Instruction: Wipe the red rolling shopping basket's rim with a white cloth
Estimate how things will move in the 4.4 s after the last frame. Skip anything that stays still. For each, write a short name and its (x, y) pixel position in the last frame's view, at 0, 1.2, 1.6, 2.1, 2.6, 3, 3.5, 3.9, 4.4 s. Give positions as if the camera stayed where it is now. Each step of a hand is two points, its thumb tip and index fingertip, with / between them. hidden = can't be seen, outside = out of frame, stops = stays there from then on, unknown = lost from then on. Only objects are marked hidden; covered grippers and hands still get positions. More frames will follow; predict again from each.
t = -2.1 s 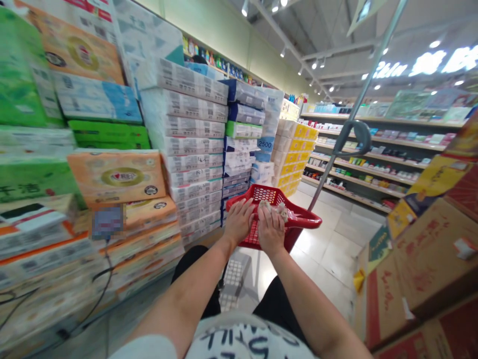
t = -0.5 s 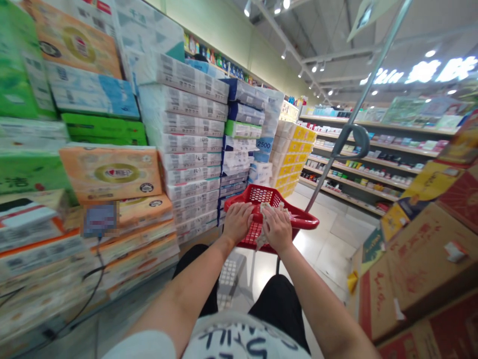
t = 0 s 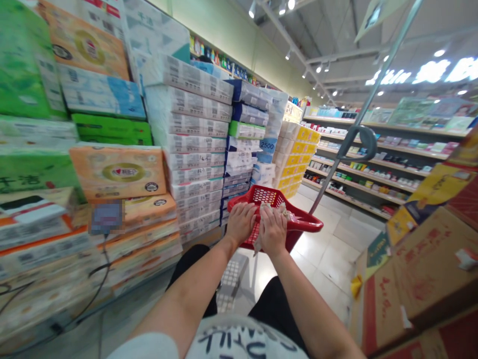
white cloth: (263, 227) (267, 223) (273, 230) (272, 226) (272, 225) (265, 234) (282, 217) (273, 220) (295, 210)
left hand: (255, 216)/(257, 209) (253, 217)/(255, 204) (263, 233)/(262, 212) (264, 231)/(263, 211) (263, 217)/(262, 205) (263, 225)/(262, 208) (267, 226)/(269, 210) stops
right hand: (266, 221)/(264, 209) (266, 225)/(262, 212) (276, 224)/(272, 212) (280, 221)/(279, 210) (275, 221)/(271, 210) (267, 222)/(269, 208) (295, 213)/(294, 200) (273, 225)/(272, 211) (299, 216)/(293, 203)

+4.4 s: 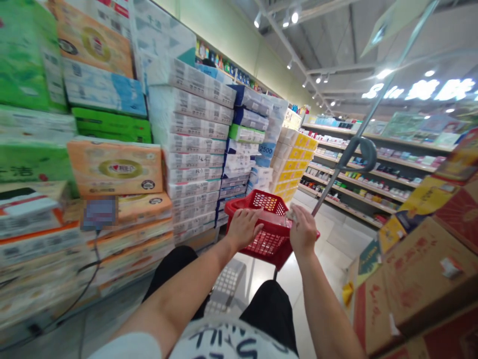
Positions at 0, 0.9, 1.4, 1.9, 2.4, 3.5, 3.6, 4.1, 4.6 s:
white cloth: (291, 213) (272, 214) (273, 217) (272, 214) (268, 217) (271, 214) (270, 218) (273, 223) (271, 216)
right hand: (293, 219)/(288, 206) (274, 221)/(275, 210) (272, 221)/(272, 211) (272, 219)/(272, 210) (268, 225)/(268, 214) (273, 223)/(273, 211) (273, 227)/(271, 215) (274, 228)/(273, 216) (274, 224)/(271, 213)

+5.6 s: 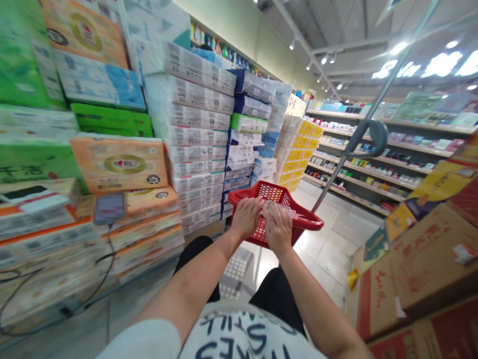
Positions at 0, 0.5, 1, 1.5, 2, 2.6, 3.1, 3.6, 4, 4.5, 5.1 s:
white cloth: (267, 208) (277, 210) (285, 211) (272, 204) (272, 209) (273, 213) (274, 210) (276, 207) (269, 207) stops
right hand: (269, 217)/(264, 206) (281, 216)/(277, 206) (287, 216)/(287, 207) (274, 214)/(272, 201) (270, 220)/(265, 208) (274, 218)/(273, 209) (274, 214)/(274, 212) (278, 216)/(274, 205) (270, 206)/(272, 208) (268, 211)/(268, 208) (267, 215)/(266, 207)

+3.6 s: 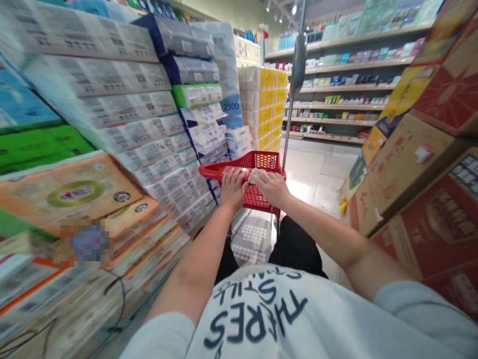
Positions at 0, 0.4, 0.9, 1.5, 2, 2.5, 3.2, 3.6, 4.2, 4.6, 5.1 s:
red rolling shopping basket: (249, 181) (247, 182) (246, 180) (247, 179) (246, 179) (242, 179) (238, 184) (237, 181) (238, 183) (238, 185) (241, 187)
white cloth: (255, 177) (249, 179) (245, 180) (247, 181) (249, 180) (252, 179) (241, 183) (240, 184) (246, 182) (243, 185) (242, 188)
left hand: (246, 183)/(246, 171) (239, 187)/(239, 175) (236, 186)/(236, 176) (236, 185)/(236, 176) (238, 186)/(237, 176) (233, 187)/(233, 177) (226, 186)/(226, 177) stops
right hand: (259, 185)/(253, 175) (248, 178)/(252, 179) (247, 184)/(248, 181) (247, 189)/(244, 181) (251, 184)/(252, 181) (252, 179)/(255, 184) (244, 189)/(239, 182) (243, 193)/(237, 183) (249, 193)/(240, 185) (248, 195)/(239, 186) (248, 198)/(240, 189)

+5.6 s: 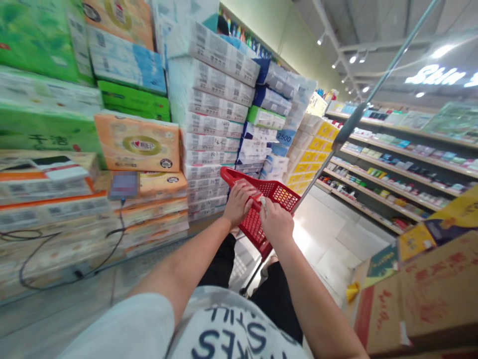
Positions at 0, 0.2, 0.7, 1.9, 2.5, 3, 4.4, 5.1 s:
white cloth: (263, 201) (259, 204) (263, 199) (266, 208) (271, 207) (277, 212) (266, 213) (272, 203)
left hand: (252, 201)/(256, 193) (251, 201)/(256, 193) (252, 201)/(257, 193) (254, 202)/(260, 194) (268, 208)/(272, 203) (263, 204)/(266, 202) (256, 203)/(260, 202) (256, 203)/(260, 202)
right hand: (263, 211)/(265, 200) (258, 216)/(253, 201) (260, 208)/(265, 198) (265, 223)/(259, 211) (274, 212)/(274, 207) (277, 215)/(279, 206) (265, 219)/(266, 209) (281, 198)/(275, 205)

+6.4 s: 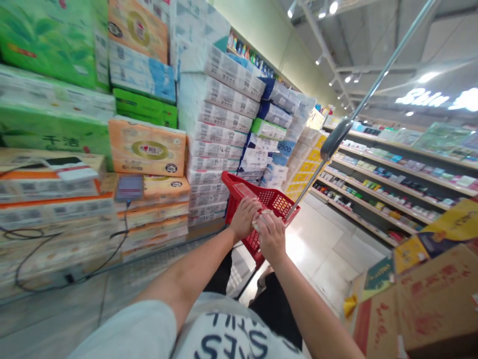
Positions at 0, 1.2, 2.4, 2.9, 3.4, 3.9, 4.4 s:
white cloth: (260, 222) (263, 225) (267, 218) (265, 223) (271, 220) (265, 214) (264, 214)
right hand: (260, 226)/(256, 219) (265, 228)/(262, 218) (269, 222)/(269, 211) (269, 228)/(268, 218) (272, 213)/(268, 220) (263, 214)/(262, 219) (265, 213)/(263, 219)

